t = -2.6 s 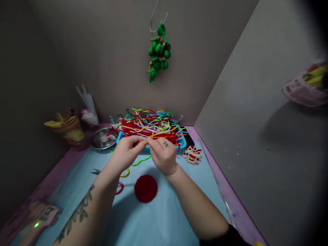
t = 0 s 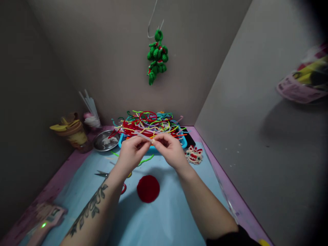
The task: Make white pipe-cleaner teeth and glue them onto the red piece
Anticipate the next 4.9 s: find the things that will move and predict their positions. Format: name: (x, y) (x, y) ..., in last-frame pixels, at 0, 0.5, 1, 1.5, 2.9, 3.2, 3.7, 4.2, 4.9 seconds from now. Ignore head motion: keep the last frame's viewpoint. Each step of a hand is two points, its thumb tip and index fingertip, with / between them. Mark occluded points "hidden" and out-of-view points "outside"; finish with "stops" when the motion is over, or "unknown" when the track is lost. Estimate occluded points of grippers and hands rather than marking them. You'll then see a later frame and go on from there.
right hand: (153, 142)/(153, 142) (157, 140)/(153, 140) (155, 143)/(150, 140) stops

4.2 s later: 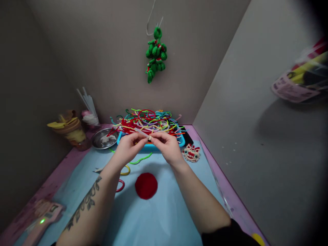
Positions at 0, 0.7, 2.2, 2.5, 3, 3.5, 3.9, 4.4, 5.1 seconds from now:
white pipe cleaner: (150, 138) (150, 138) (149, 137) (149, 137) (151, 138) (149, 146) (148, 140) (147, 137) (146, 143)
right hand: (151, 138)/(149, 136) (154, 142)/(148, 136) (153, 139)/(148, 137) (152, 139)/(148, 138) (154, 139)/(151, 141) (152, 148)/(148, 153) (149, 143)/(149, 146) (149, 141)/(149, 146) (148, 149)/(148, 153)

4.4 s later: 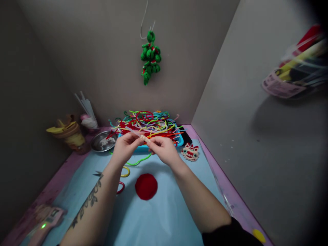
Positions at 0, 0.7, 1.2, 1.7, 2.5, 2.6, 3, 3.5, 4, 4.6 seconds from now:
left hand: (145, 139)/(144, 139) (143, 143)/(141, 142) (143, 138)/(142, 141) (144, 136)/(143, 141) (142, 134)/(141, 135) (144, 137)/(144, 138) (146, 140)/(144, 143) (145, 137)/(145, 142) (137, 132)/(137, 134) (148, 141)/(145, 139)
right hand: (146, 142)/(147, 147) (145, 150)/(145, 154) (146, 143)/(148, 148) (150, 141)/(148, 143) (148, 140)/(146, 137) (148, 140)/(146, 145) (146, 143)/(148, 148) (149, 142)/(147, 143) (146, 146)/(147, 133) (148, 140)/(147, 137)

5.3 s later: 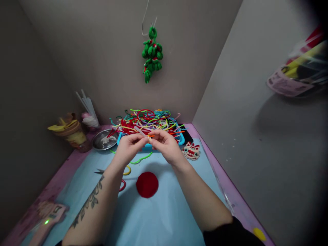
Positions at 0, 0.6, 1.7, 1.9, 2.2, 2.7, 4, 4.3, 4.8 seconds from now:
right hand: (149, 140)/(150, 137) (153, 139)/(148, 137) (148, 139)/(148, 143) (148, 140)/(149, 143) (148, 140)/(150, 143) (150, 140)/(150, 144) (149, 141)/(148, 137) (147, 142)/(147, 146) (148, 140)/(146, 145)

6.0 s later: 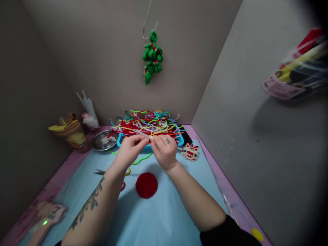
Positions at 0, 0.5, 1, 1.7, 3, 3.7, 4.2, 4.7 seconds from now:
translucent glue stick: (144, 136) (140, 134) (141, 135) (143, 136) (145, 138) (151, 143) (147, 135) (145, 135)
left hand: (149, 140)/(150, 142) (144, 136)/(143, 140) (144, 138)/(145, 139) (146, 138)/(146, 141) (147, 139)/(147, 141) (149, 143)/(149, 144) (151, 144)/(153, 140) (151, 139)/(151, 140)
right hand: (152, 141)/(150, 138) (148, 140)/(145, 139) (148, 140)/(147, 145) (149, 141)/(146, 144) (149, 141)/(149, 141) (150, 141)/(150, 144) (154, 137)/(153, 140) (153, 140)/(150, 137)

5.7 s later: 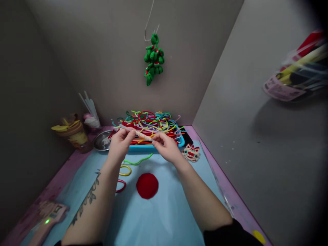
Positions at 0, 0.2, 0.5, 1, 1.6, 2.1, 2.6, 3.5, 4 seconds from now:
white pipe cleaner: (143, 136) (146, 138) (149, 141) (152, 142) (152, 139) (152, 139) (147, 142) (150, 139) (151, 139)
translucent glue stick: (134, 132) (137, 133) (144, 137) (148, 138) (148, 134) (147, 136) (143, 137) (146, 133) (146, 135)
left hand: (136, 131)/(136, 134) (139, 133)/(139, 135) (147, 141)/(147, 140) (148, 142)/(148, 142) (147, 142)/(150, 141) (152, 143)/(153, 140) (146, 139)/(145, 144) (146, 142)/(148, 141) (150, 141)/(149, 142)
right hand: (153, 142)/(152, 141) (152, 143)/(151, 141) (149, 142)/(148, 143) (153, 139)/(150, 145) (153, 140)/(152, 148) (154, 140)/(153, 139) (148, 141)/(144, 148) (150, 141)/(151, 147) (153, 142)/(153, 142)

